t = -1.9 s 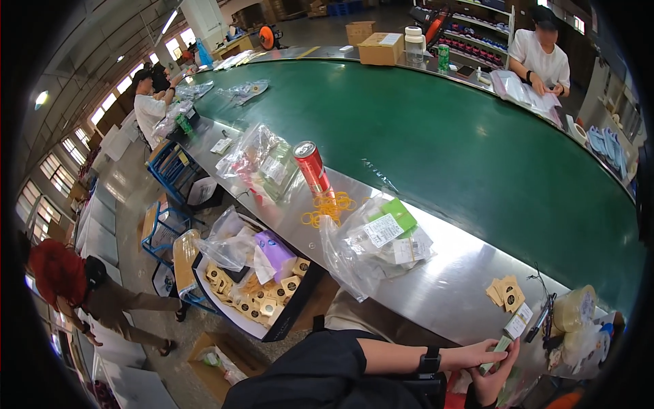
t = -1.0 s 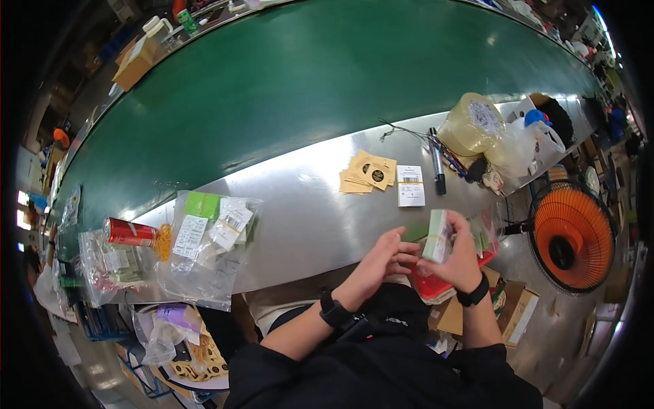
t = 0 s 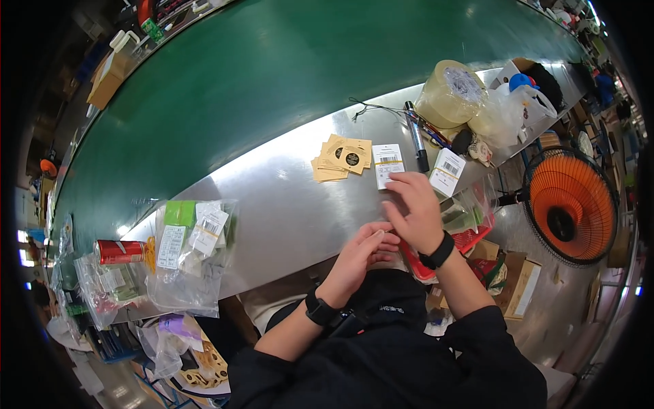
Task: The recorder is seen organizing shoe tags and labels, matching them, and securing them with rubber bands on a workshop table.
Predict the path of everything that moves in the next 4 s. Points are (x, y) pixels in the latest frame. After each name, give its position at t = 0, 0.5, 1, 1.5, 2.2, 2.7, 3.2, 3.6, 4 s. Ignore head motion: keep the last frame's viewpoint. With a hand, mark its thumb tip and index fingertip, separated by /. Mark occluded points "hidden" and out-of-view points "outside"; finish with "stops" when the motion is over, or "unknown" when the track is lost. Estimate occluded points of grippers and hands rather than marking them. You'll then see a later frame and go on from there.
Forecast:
banded barcode tag bundle: (388, 166) (393, 160) (401, 167) (357, 203) (284, 250) (270, 269) (297, 218) (284, 220) (284, 220)
right hand: (391, 203)/(394, 188) (390, 188)/(396, 164) (399, 183)/(414, 151) (363, 235)/(383, 196) (304, 271)/(299, 228) (280, 278)/(270, 250) (313, 220)/(307, 188) (313, 220)/(304, 191) (260, 247)/(242, 226)

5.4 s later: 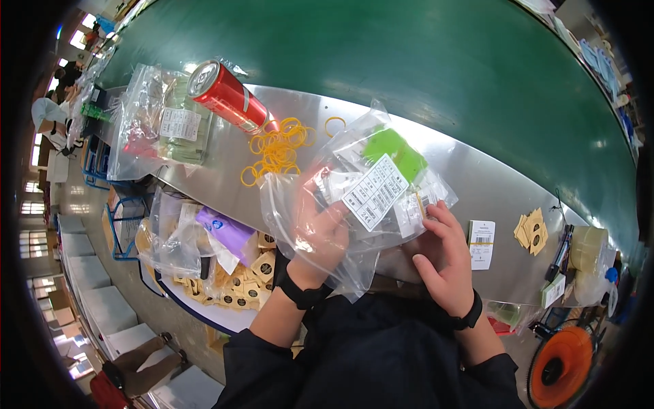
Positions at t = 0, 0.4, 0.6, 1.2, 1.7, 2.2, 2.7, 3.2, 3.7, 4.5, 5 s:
clear zip bag with white label: (358, 199) (356, 193) (355, 199) (366, 201) (383, 188) (386, 181) (395, 169) (377, 176) (369, 176) (367, 198) (385, 203)
left hand: (339, 212)/(346, 191) (335, 231)/(348, 222) (328, 232)/(325, 220) (321, 225)/(336, 212) (399, 175)/(401, 142) (361, 182)/(356, 189) (398, 179)/(394, 169) (364, 156)/(362, 148) (361, 176)/(341, 149) (336, 225)/(333, 210) (333, 229)/(330, 213)
right hand: (416, 257)/(425, 223) (359, 254)/(359, 227) (383, 240)/(388, 240) (407, 232)/(415, 230) (442, 208)/(443, 205) (449, 179)/(447, 176) (464, 174)/(456, 170) (444, 166)/(437, 161) (438, 161)/(430, 159) (425, 171)/(419, 167) (407, 240)/(414, 237)

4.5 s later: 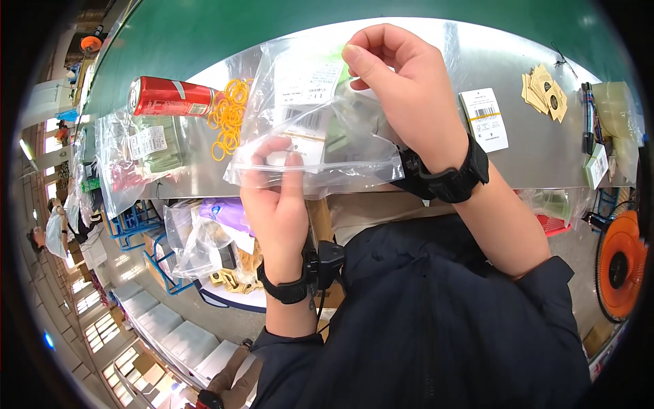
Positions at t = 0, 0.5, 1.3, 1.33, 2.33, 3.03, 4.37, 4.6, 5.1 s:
clear zip bag with white label: (312, 115) (322, 108) (315, 112) (317, 111) (327, 113) (325, 121) (380, 12) (422, 8) (491, 42)
left hand: (295, 157)/(287, 144) (293, 162)/(283, 147) (315, 167)/(303, 150) (316, 168)/(303, 150) (339, 167)/(308, 133) (357, 182)/(311, 134) (398, 132)/(337, 66) (400, 131)/(340, 62) (401, 126)/(355, 56)
right hand: (347, 53)/(345, 54) (357, 135)/(363, 128) (493, 147)/(507, 106) (492, 149)/(505, 107) (459, 171)/(471, 126) (370, 49)/(376, 38) outside unknown

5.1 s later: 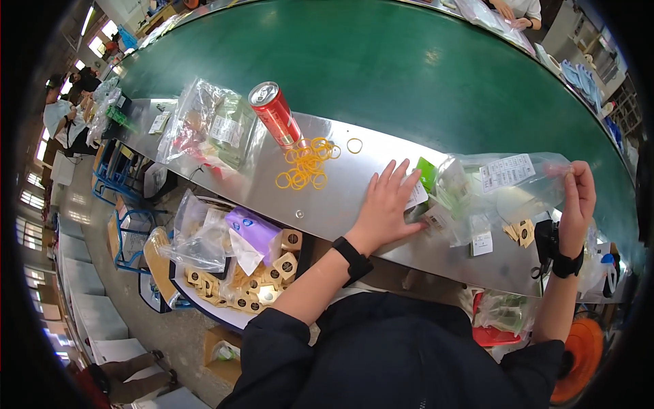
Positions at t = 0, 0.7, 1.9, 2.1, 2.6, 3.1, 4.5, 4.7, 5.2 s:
clear zip bag with white label: (496, 189) (529, 203) (548, 219) (568, 186) (377, 133) (325, 154) (318, 158) stops
banded barcode tag bundle: hidden hidden hidden hidden (398, 237) (398, 237) (405, 256) (377, 227) (373, 155)
banded barcode tag bundle: (414, 194) (393, 201) (387, 203) stops
left hand: (421, 224)/(418, 170) (396, 215)/(398, 173) (473, 229)/(486, 205) (475, 233)/(484, 204) (314, 140)/(312, 114) (287, 189)/(306, 170) (403, 245)/(409, 220) (385, 220)/(388, 191) (373, 151)/(373, 135)
right hand: (570, 175)/(565, 173) (586, 175)/(581, 175) (604, 202)/(603, 201) (616, 211)/(615, 211) (508, 228)/(506, 214) (489, 232)/(489, 218) (422, 268)/(417, 262) (448, 240)/(455, 222) (447, 210)/(447, 199)

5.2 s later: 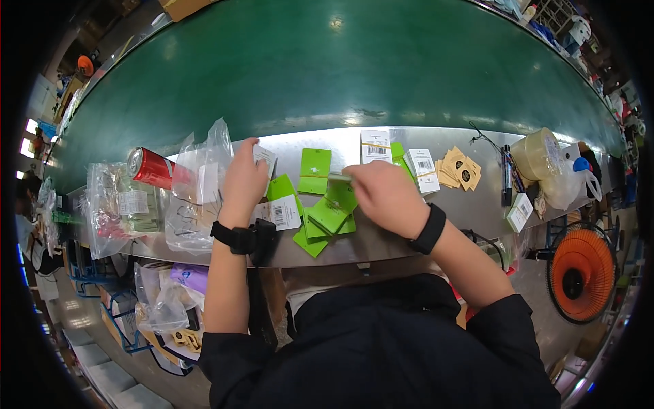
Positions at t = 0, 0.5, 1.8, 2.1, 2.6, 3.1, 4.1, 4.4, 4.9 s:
banded barcode tag bundle: (341, 191) (370, 185) (313, 161) stops
banded barcode tag bundle: (376, 146) (376, 146) (376, 146) (376, 146) (339, 157) (359, 157) (350, 153) stops
banded barcode tag bundle: hidden hidden (392, 179) (392, 179) (392, 179) (392, 179) (397, 161) (395, 151) (395, 151)
thin barcode tag bundle: hidden hidden (392, 155) (384, 160) (372, 150) (470, 205) (473, 199) stops
banded barcode tag bundle: hidden hidden (400, 201) (415, 203) (421, 210) (421, 210) (425, 207) (425, 208) (427, 214)
left hand: (260, 160)/(255, 144) (362, 199)/(360, 184) (380, 187)/(380, 159) (362, 179)/(371, 164) (344, 152)/(348, 138) (347, 178)/(359, 161) (387, 177)/(372, 155) (385, 206)/(369, 183) (366, 198)/(370, 188)
right hand: (355, 191)/(351, 179) (392, 180)/(375, 174) (408, 226)/(413, 206) (419, 217)/(425, 196) (402, 153)/(405, 143) (480, 193)/(476, 188) (423, 229)/(431, 207) (423, 232)/(433, 210) (423, 236)/(436, 194)

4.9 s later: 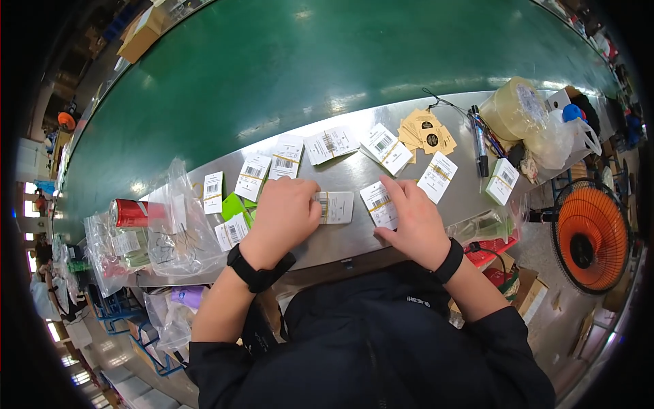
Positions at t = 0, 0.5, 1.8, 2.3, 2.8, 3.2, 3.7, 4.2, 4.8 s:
banded barcode tag bundle: (334, 208) (328, 207) (329, 200) (332, 194) stops
banded barcode tag bundle: hidden (283, 208) (290, 225) (308, 219) (314, 217) (332, 235) (332, 225) (330, 242) (338, 251)
banded barcode tag bundle: hidden hidden hidden (252, 254) (273, 238) (280, 242) (283, 233) (273, 233) (273, 233)
left hand: (308, 202)/(312, 190) (291, 238)/(279, 205) (287, 245)/(275, 221) (298, 235)/(290, 218) (276, 250)/(270, 235) (270, 240)/(268, 229) (286, 252)/(290, 232) (324, 254)/(305, 221) (332, 262)/(325, 259)
right hand: (384, 228)/(387, 181) (385, 228)/(390, 179) (348, 219)/(346, 197) (325, 223)/(321, 206) (329, 205)/(319, 189) (348, 251)/(354, 231) (346, 248)/(352, 228) (348, 233)/(329, 223) (356, 237)/(329, 235)

